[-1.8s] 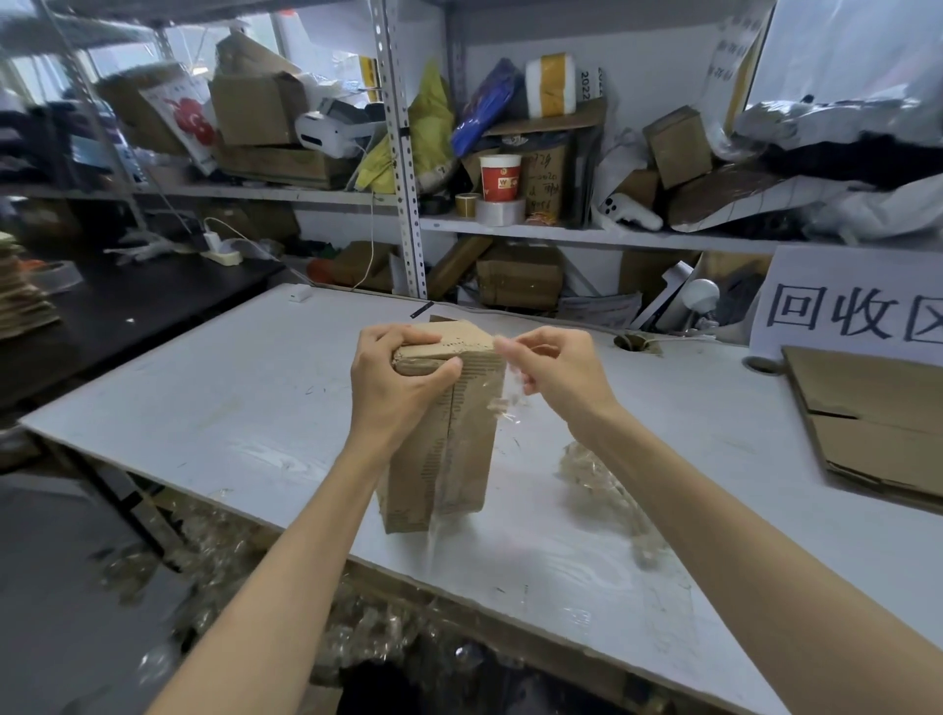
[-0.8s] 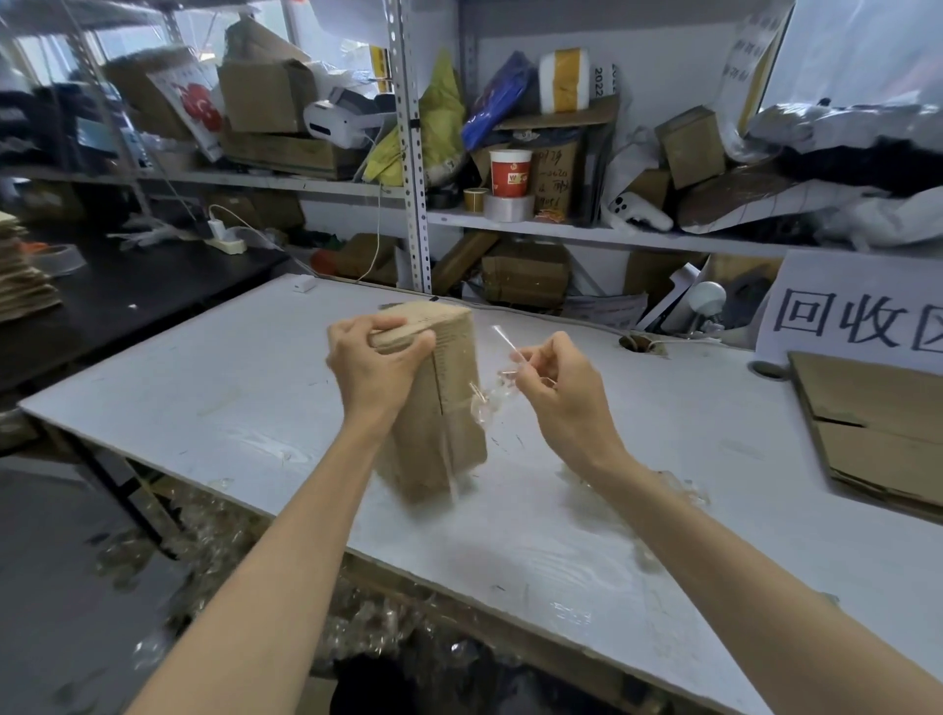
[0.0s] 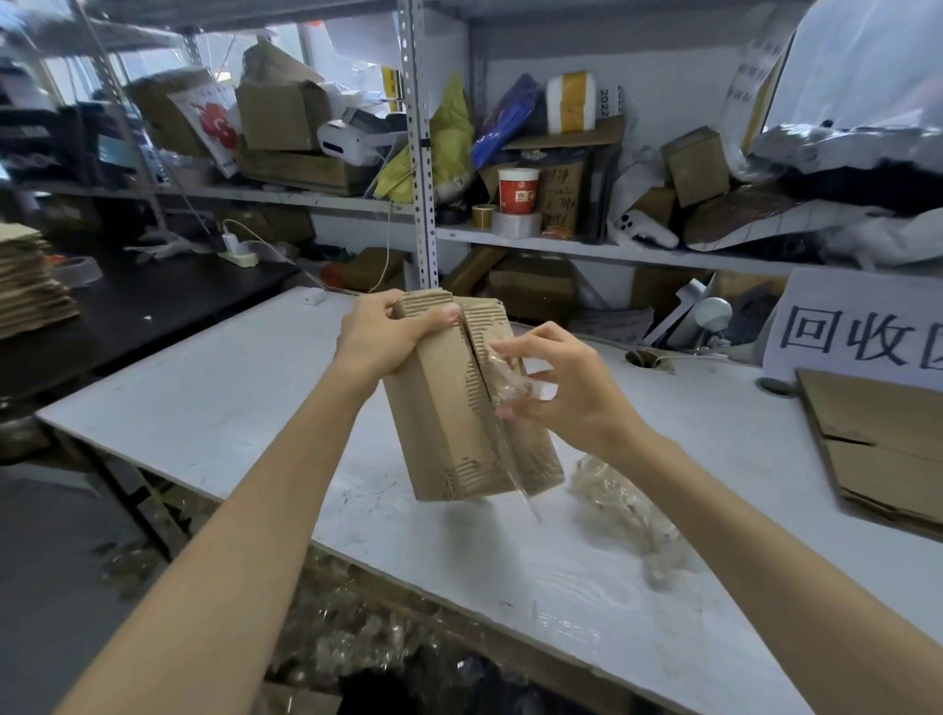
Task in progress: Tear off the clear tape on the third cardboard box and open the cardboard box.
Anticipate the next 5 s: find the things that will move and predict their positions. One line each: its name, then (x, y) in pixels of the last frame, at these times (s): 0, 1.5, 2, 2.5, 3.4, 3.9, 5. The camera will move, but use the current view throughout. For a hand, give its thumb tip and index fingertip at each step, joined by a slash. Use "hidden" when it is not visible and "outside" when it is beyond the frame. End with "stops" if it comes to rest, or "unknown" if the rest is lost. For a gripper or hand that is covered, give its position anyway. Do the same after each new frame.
small brown cardboard box: (466, 398) (481, 419) (478, 419) (478, 419) (474, 425) (474, 427) (487, 414)
strip of clear tape: (510, 395) (517, 422) (512, 427) (528, 453) (542, 444) (628, 448) hidden
left hand: (457, 303)/(436, 305) (503, 386)/(437, 332) (497, 393)/(441, 339) (498, 393)/(444, 345) (497, 417)/(437, 356) (494, 416)/(440, 357) (464, 359)/(458, 343)
right hand: (497, 410)/(491, 348) (519, 414)/(528, 389) (503, 449)/(509, 409) (543, 452)/(534, 429) (542, 452)/(546, 446) (661, 434)/(647, 434) (539, 388)/(539, 384)

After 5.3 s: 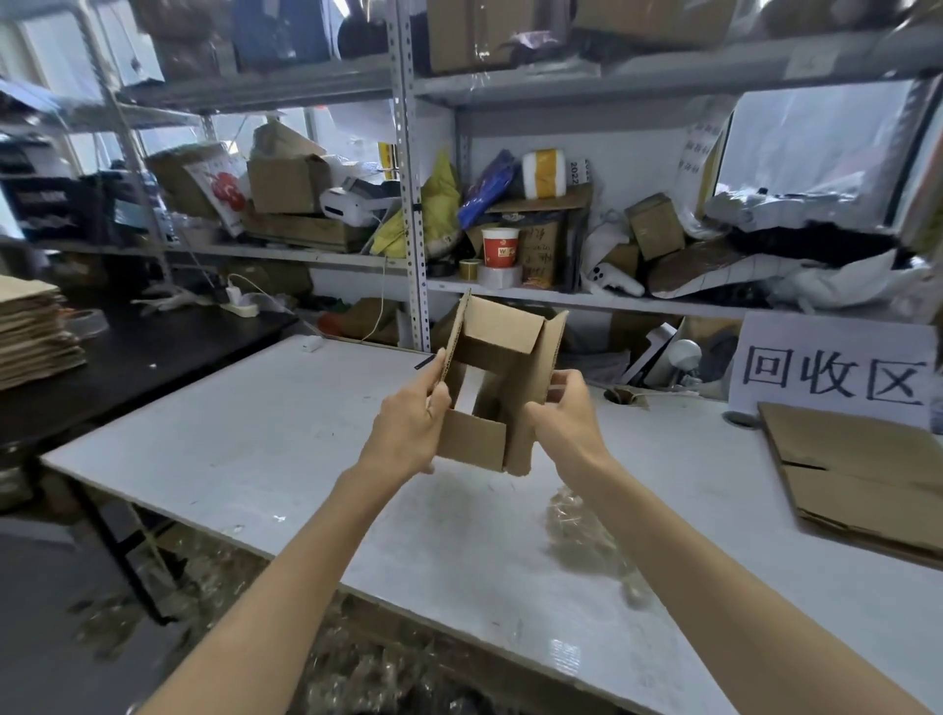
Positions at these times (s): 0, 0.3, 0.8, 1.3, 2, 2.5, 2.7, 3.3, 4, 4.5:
small brown cardboard box: (497, 386) (487, 392) (454, 451) (501, 399) (523, 386) (508, 382) (514, 370) (539, 369) (539, 343) (587, 330)
left hand: (444, 376)/(441, 340) (409, 370)/(428, 378) (422, 401)/(425, 400) (435, 361)/(436, 350) (452, 396)/(455, 355) (401, 351)/(419, 352) (441, 354)/(435, 352) (515, 367)/(451, 341) (459, 333)/(469, 328) (588, 349)/(561, 330)
right hand: (521, 404)/(538, 375) (502, 411)/(542, 376) (505, 424)/(536, 410) (521, 406)/(567, 388) (582, 376)/(574, 367) (594, 373)/(584, 359) (583, 350)/(598, 369) (599, 371)/(603, 355) (616, 354)/(604, 327) (633, 365)/(617, 369)

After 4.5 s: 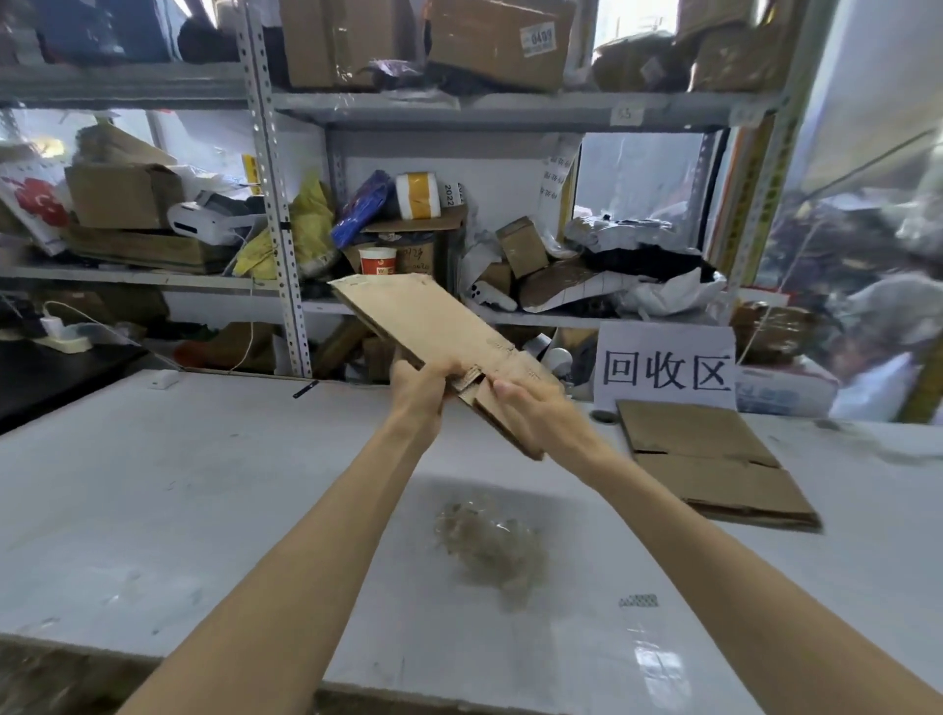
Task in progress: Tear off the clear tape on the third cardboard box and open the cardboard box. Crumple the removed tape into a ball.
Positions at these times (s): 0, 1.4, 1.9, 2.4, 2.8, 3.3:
small brown cardboard box: (449, 351) (728, 447) (704, 456) stops
left hand: (457, 368)/(433, 351) (639, 474)/(620, 450) (499, 528)/(460, 498) (481, 539)/(487, 526) (514, 552)/(497, 523) (487, 533)/(489, 514)
right hand: (494, 381)/(481, 386) (697, 474)/(693, 450) (502, 535)/(529, 510) (521, 542)/(521, 518) (498, 545)/(533, 517) (504, 533)/(500, 510)

